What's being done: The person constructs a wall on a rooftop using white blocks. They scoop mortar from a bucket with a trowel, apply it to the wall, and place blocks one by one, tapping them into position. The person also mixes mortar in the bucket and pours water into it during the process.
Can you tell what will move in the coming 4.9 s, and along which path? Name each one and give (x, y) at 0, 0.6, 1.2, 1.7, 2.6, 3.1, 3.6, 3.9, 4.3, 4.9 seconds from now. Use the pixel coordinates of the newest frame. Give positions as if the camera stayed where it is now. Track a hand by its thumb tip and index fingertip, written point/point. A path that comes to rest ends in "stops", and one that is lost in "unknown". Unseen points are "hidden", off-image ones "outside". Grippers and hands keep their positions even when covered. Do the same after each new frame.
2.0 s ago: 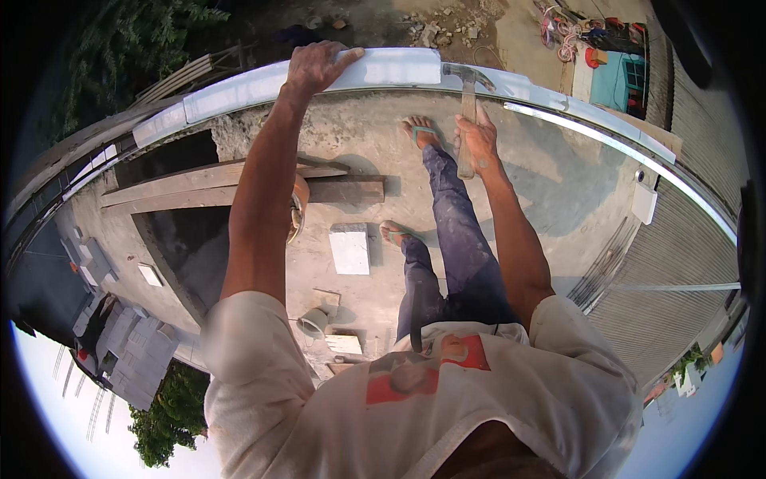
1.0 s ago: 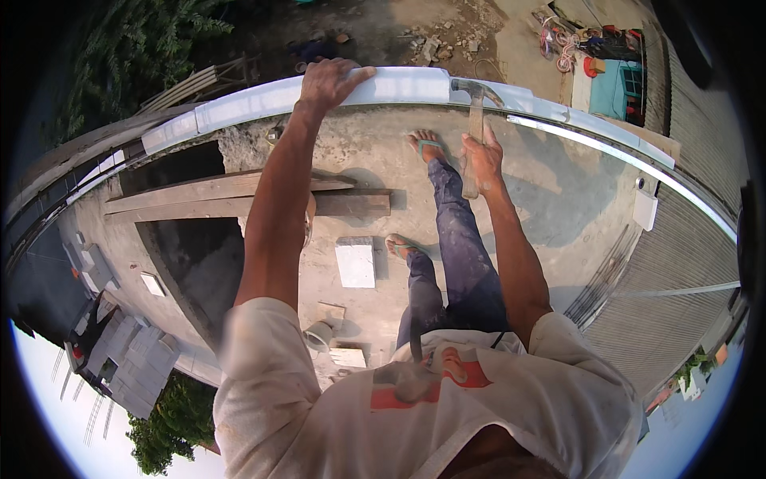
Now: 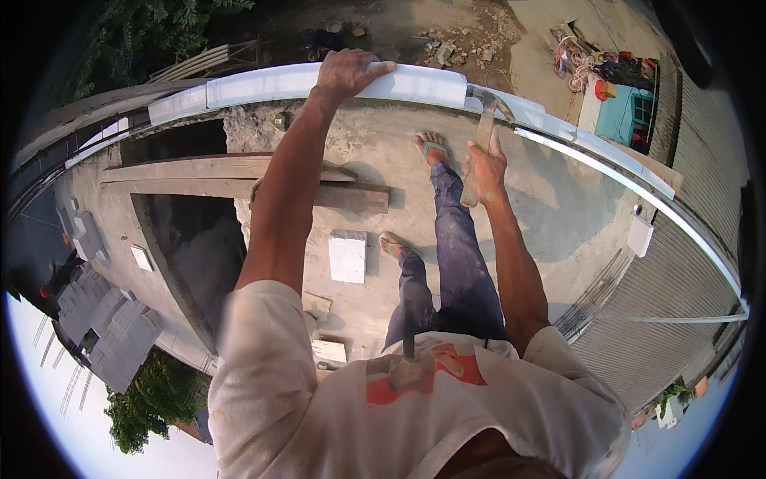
claw hammer with wooden handle: (483, 132) (484, 182) (328, 61) (316, 64) (437, 69) (473, 93) (462, 126) (414, 190) (370, 193) (373, 200)
left hand: (389, 75)/(378, 64) (365, 63)/(350, 59) (249, 67)/(240, 66) (250, 66)/(241, 66) (288, 69)/(281, 58) (321, 67)/(313, 57) (306, 81)/(291, 64) (405, 254)/(385, 259) (430, 261)/(415, 266) (416, 261)/(412, 265)
right hand: (471, 146)/(485, 130) (484, 211)/(489, 179) (364, 92)/(335, 61) (355, 83)/(305, 73) (460, 101)/(434, 69) (499, 121)/(472, 95) (478, 157)/(458, 121) (416, 207)/(410, 185) (383, 205)/(379, 190) (297, 196)/(298, 183)

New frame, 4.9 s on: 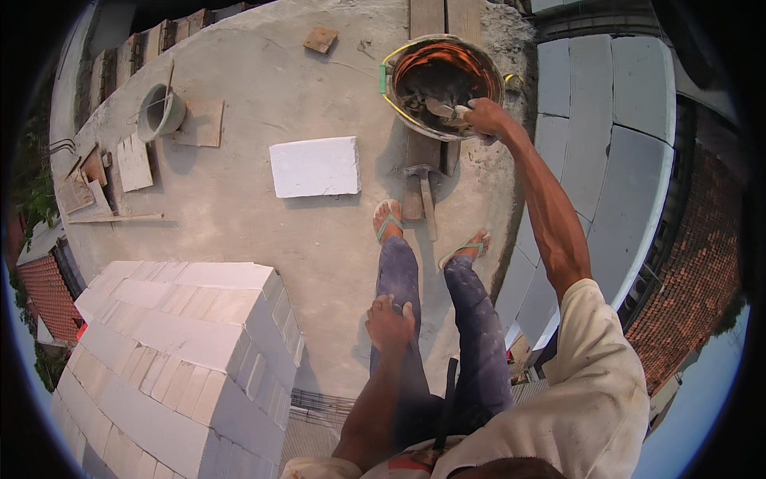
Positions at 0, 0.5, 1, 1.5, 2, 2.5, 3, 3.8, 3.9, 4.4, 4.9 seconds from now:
metal trowel: (450, 111) (502, 188) (499, 154) (503, 172) (533, 227) (668, 291) (519, 291) (140, 68) (145, 71) (146, 88) (128, 120)
flat wooden stick: (168, 93) (168, 93) (168, 93) (168, 93) (168, 93) (168, 93) (168, 93) (168, 93) (168, 93) (168, 93) (170, 126)
left hand: (408, 307)/(391, 297) (415, 303)/(399, 295) (443, 257)/(409, 236) (453, 343)/(404, 327) (449, 338)/(407, 323) (442, 314)/(406, 303) (325, 304)/(310, 285) (275, 334)/(282, 328) (276, 329)/(283, 325) (234, 282)/(251, 284) (182, 210)/(198, 214)
right hand: (464, 120)/(470, 115) (512, 230)/(517, 215) (485, 174)/(492, 170) (497, 188)/(502, 175) (528, 264)/(527, 249) (638, 312)/(641, 308) (524, 320)/(528, 314) (180, 74)/(181, 62) (182, 69)/(179, 58) (172, 91)/(172, 81) (153, 122)/(156, 119)

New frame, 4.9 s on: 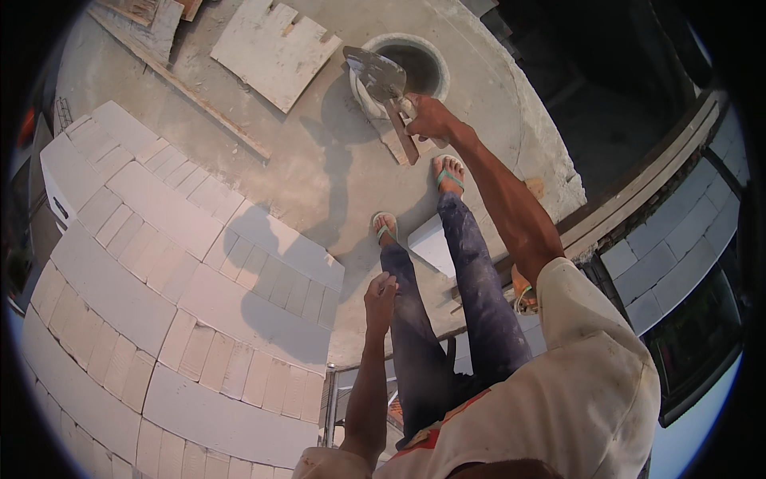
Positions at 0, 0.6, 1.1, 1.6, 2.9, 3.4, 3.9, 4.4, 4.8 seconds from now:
metal trowel: (385, 80) (373, 95) (403, 104) (503, 262) (557, 303) (558, 306) (556, 303) (558, 264) (519, 185)
small gray water bucket: (402, 74) (402, 74) (409, 119) (512, 265) (548, 303) (550, 306) (551, 305) (539, 275) (513, 193)
flat wooden stick: (401, 129) (405, 135) (414, 175) (482, 306) (515, 337) (517, 340) (518, 337) (525, 297) (492, 218)
left hand: (393, 278)/(388, 271) (378, 116)/(382, 113) (362, 149)/(353, 145) (459, 245)/(458, 236) (552, 308)/(539, 299) (552, 312)/(540, 306) (550, 314)/(541, 307) (531, 257)/(517, 245) (416, 260)/(400, 245)
right hand: (406, 126)/(401, 109) (386, 144)/(386, 123) (406, 165)/(407, 145) (475, 318)/(486, 296) (530, 333)/(536, 316) (533, 335)/(538, 317) (532, 334)/(536, 316) (531, 300)/(538, 282) (494, 217)/(498, 206)

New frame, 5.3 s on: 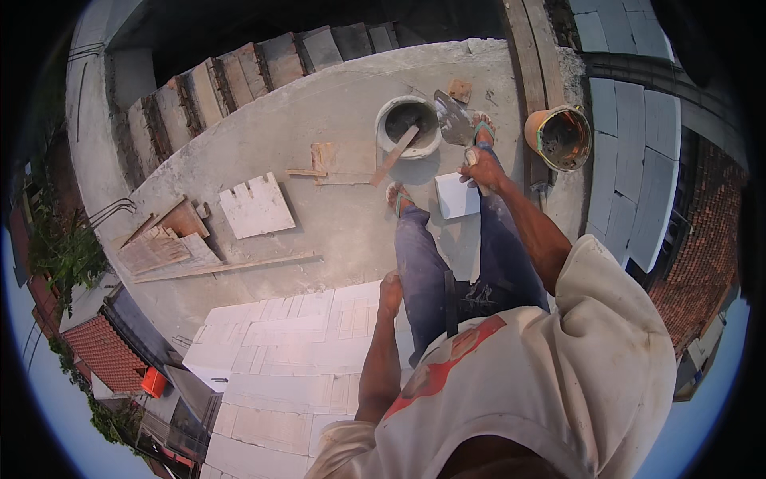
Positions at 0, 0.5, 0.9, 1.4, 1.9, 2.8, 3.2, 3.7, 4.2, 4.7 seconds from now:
metal trowel: (457, 126) (542, 278) (548, 267) (555, 254) (487, 270) (498, 320) (502, 339) (507, 339) (563, 289) (614, 158)
left hand: (399, 274)/(405, 273) (324, 243)/(325, 245) (371, 229)/(362, 217) (370, 239)/(365, 225) (321, 237)/(315, 224) (435, 235)/(435, 209) (380, 243)/(379, 246) (514, 288)/(512, 260) (534, 301)/(533, 269) (535, 284)/(524, 272)
right hand: (457, 171)/(460, 159) (527, 290)/(527, 292) (487, 312)/(490, 316) (539, 267)/(538, 268) (478, 273)/(476, 277) (489, 325)/(486, 331) (498, 345)/(492, 352) (502, 344)/(499, 351) (560, 306)/(560, 305) (612, 174)/(612, 171)

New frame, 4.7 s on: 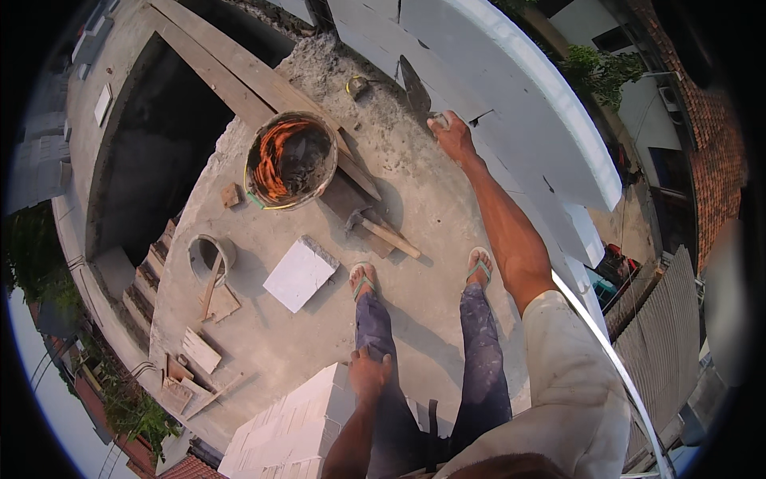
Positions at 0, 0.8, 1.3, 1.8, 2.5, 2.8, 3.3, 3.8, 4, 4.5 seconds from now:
metal trowel: (420, 96) (505, 161) (563, 248) (639, 178) (442, 54) (420, 19) (528, 146) (577, 228) (584, 233) (603, 194)
left hand: (388, 357)/(363, 347) (399, 363)/(376, 355) (399, 350)/(375, 338) (398, 350)/(365, 329) (479, 371)/(429, 370) (484, 370)/(432, 374) (473, 367)/(422, 367) (464, 355)/(422, 351) (464, 354)/(427, 351) (471, 356)/(430, 349)
right hand: (431, 120)/(444, 112) (512, 188)/(517, 182) (562, 278)/(571, 271) (642, 224)/(648, 210) (466, 81)/(459, 70) (449, 51)/(443, 36) (554, 174)/(549, 156) (600, 254)/(596, 239) (601, 259)/(598, 247) (622, 223)/(619, 211)

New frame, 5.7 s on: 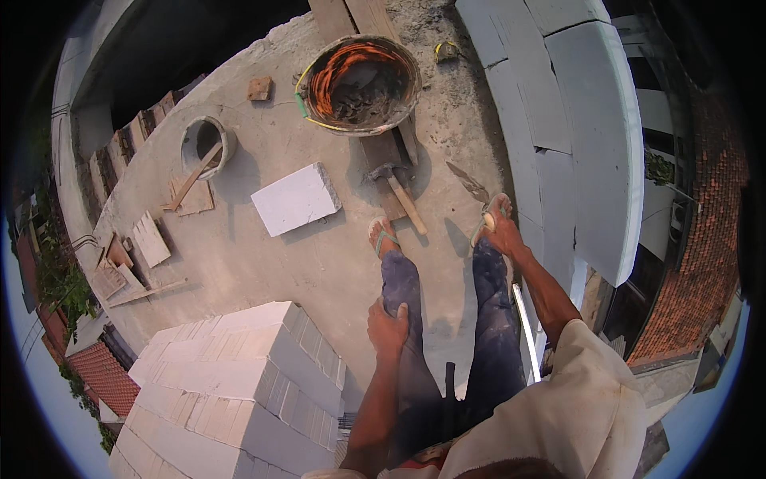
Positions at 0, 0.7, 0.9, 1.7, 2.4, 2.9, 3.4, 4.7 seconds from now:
metal trowel: (474, 192) (457, 406) (462, 403) (524, 351) (537, 323) (532, 315) (507, 333) (461, 309)
orange mortar bucket: (360, 86) (360, 90) (400, 104) (514, 366) (488, 336) (458, 308) (463, 303) (471, 323)
left hand: (401, 304)/(378, 296) (282, 83)/(283, 90) (342, 81)/(341, 94) (472, 336)/(464, 343) (452, 327)/(447, 331) (422, 286)/(420, 282) (439, 284)/(442, 283) (464, 313)/(462, 306)
right hand: (483, 232)/(487, 216) (447, 431)/(448, 427) (445, 427)/(443, 425) (515, 357)/(509, 357) (529, 328)/(526, 327) (523, 327)/(519, 326) (494, 347)/(494, 343) (456, 317)/(453, 319)

